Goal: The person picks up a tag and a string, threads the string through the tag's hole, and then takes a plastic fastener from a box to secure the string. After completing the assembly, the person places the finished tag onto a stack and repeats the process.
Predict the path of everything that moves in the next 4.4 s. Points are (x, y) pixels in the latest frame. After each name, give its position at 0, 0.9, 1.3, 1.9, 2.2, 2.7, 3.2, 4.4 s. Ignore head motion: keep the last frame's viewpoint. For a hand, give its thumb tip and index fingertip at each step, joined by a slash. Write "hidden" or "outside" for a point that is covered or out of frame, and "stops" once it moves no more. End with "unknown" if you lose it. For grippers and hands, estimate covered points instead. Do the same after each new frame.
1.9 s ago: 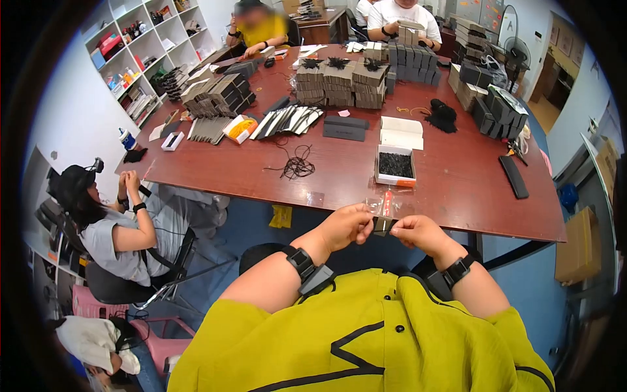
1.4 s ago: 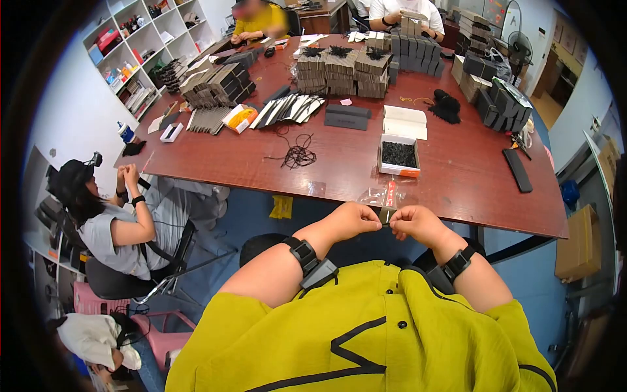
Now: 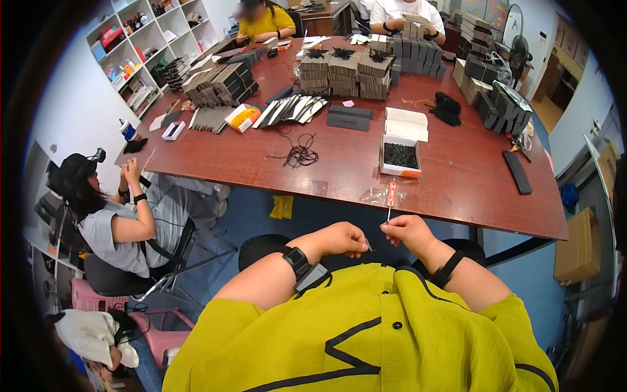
cream and black paper tag set: (369, 245) (391, 216) (400, 202) (386, 220) (379, 228) (397, 201) (322, 106) hidden
black string with fastener: hidden (422, 188) (411, 182) (400, 199) (407, 186) (429, 173) hidden hidden
left hand: (367, 248)/(365, 251) (386, 188)/(391, 167) (385, 192)/(383, 174) (390, 207)/(400, 188) (394, 210)/(388, 163) (397, 217)/(396, 214) (313, 112)/(319, 120) (341, 132)/(341, 123)
right hand: (383, 228)/(381, 229) (444, 189)/(437, 185) (426, 200)/(419, 200) (399, 217)/(392, 209) (409, 199)/(403, 192) (457, 152)/(447, 156) (442, 188)/(441, 184) (437, 190)/(436, 188)

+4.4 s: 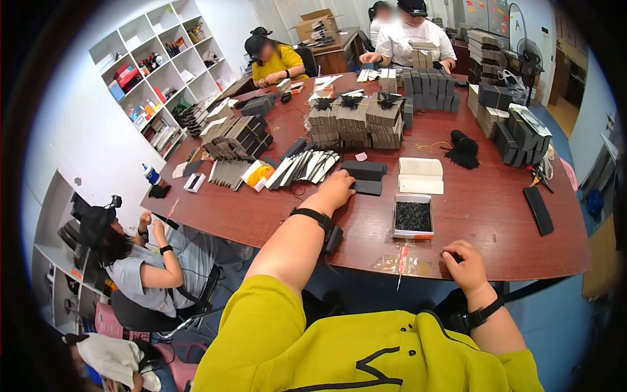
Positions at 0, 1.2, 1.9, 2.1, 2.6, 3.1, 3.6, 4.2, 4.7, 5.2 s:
black paper tag: (363, 187) (365, 223) (363, 251) hidden hidden hidden hidden hidden hidden hidden
cream paper tag: hidden (418, 184) (437, 250) (441, 266) (406, 299) (398, 299) (397, 281) stops
black string: hidden hidden hidden hidden hidden hidden hidden (297, 221) (261, 162) (340, 216)
left hand: (353, 191)/(354, 182) (356, 232)/(351, 228) (357, 253)/(354, 251) (391, 299)/(380, 297) (392, 288)/(387, 285) (396, 292)/(392, 296) (335, 239)/(329, 237) (285, 222)/(283, 221) (239, 131)/(246, 118) (319, 191)/(324, 186)
right hand: (448, 255)/(448, 252) (435, 192)/(438, 187) (451, 261)/(452, 258) (447, 281)/(450, 277) (420, 308)/(419, 304) (405, 311)/(407, 308) (452, 254)/(455, 264) (453, 256)/(454, 262) (453, 257)/(453, 263) (451, 252)/(452, 255)

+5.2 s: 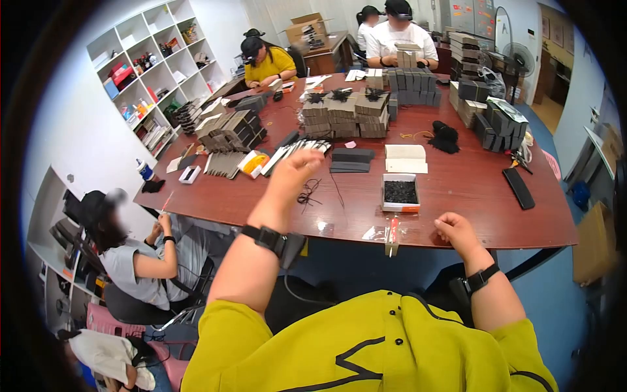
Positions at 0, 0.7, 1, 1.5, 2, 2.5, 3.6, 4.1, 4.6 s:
black string: (336, 184) (363, 225) (374, 219) (385, 198) (386, 199) (389, 202) (381, 202) (384, 198) (388, 211)
small black plastic fastener: hidden hidden (403, 185) (395, 191) (390, 194) hidden (384, 200) hidden hidden
left hand: (317, 162)/(321, 158) (368, 210)/(368, 208) (377, 202)/(375, 199) (392, 200)/(385, 191) (391, 200)/(384, 192) (389, 202)/(389, 199) (379, 200)/(382, 199) (343, 206)/(344, 207) (359, 218)/(363, 216)
right hand: (438, 221)/(439, 224) (407, 195)/(409, 192) (404, 186)/(402, 184) (398, 193)/(396, 190) (395, 197)/(392, 193) (393, 203)/(392, 202) (386, 205)/(386, 199) (429, 188)/(434, 184) (410, 199)/(415, 192)

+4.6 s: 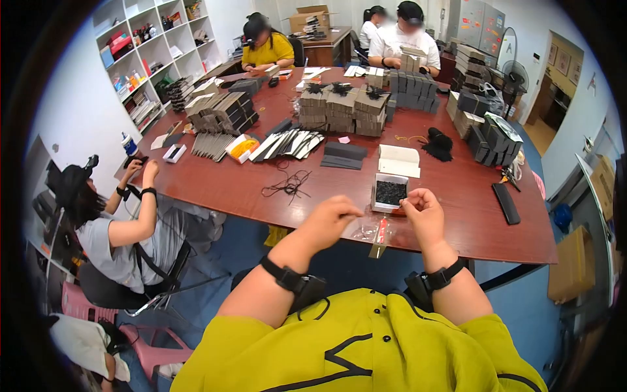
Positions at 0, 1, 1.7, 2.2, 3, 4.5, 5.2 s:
black string: (382, 212) (376, 226) (371, 230) (368, 228) (376, 233) (373, 221) (377, 247)
small black plastic fastener: hidden hidden hidden hidden hidden (373, 221) (379, 246)
left hand: (352, 215)/(357, 214) (374, 225)/(372, 227) (367, 229)/(362, 228) (365, 227)/(360, 224) (369, 238)/(367, 233) (369, 226)/(369, 223) (373, 253)/(375, 245)
right hand: (404, 201)/(409, 196) (376, 226)/(376, 223) (374, 233)/(374, 228) (374, 234)/(373, 229) (378, 236)/(379, 232) (376, 223)/(376, 222) (383, 250)/(381, 247)

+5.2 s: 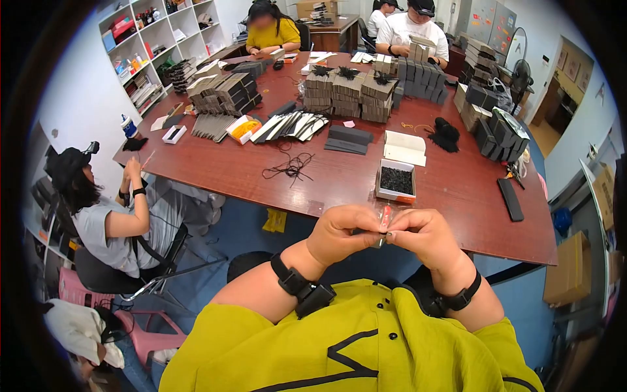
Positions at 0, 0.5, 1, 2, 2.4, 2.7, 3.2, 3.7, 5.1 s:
black string: (383, 233) (386, 244) (387, 238) (386, 248) (387, 252) (392, 259) (387, 216) (388, 213) hidden
small black plastic fastener: (385, 233) (386, 245) (388, 238) (385, 251) (387, 254) (391, 261) (387, 216) (391, 212) hidden
left hand: (378, 239)/(381, 231) (379, 248)/(385, 241) (381, 243)/(383, 235) (381, 249)/(383, 245) (382, 255)/(388, 250) (386, 260)/(396, 254) (387, 219)/(385, 216) (385, 221)/(382, 213) (388, 241)/(393, 221)
right hand: (389, 238)/(387, 234) (392, 248)/(394, 246) (393, 246)/(397, 241) (392, 256)/(396, 251) (394, 260)/(397, 253) (397, 266)/(399, 257) (393, 226)/(395, 218) (398, 214)/(396, 212) (390, 227)/(389, 229)

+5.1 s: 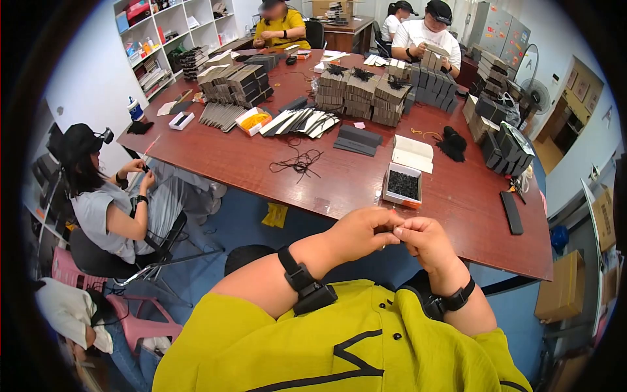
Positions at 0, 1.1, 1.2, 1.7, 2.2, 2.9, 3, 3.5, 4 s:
cream paper tag: hidden (385, 241) (384, 241) (384, 241) (383, 241) (370, 264) (367, 261) (369, 261) (394, 247)
black string: hidden (384, 245) (383, 247) (381, 248) (379, 248) (375, 250) (374, 250) (371, 251) (411, 219)
left hand: (395, 244)/(401, 224) (376, 250)/(372, 250) (375, 250)/(371, 250) (373, 251)/(370, 252) (369, 250)/(366, 251) (365, 261)/(362, 260) (364, 263)/(362, 262) (365, 261)/(364, 261) (394, 220)/(397, 219)
right hand: (398, 230)/(396, 232) (389, 248)/(389, 253) (389, 249)/(388, 253) (389, 248)/(388, 252) (388, 249)/(387, 253) (380, 264)/(381, 262) (376, 267)/(377, 265) (382, 253)/(380, 256) (428, 219)/(421, 219)

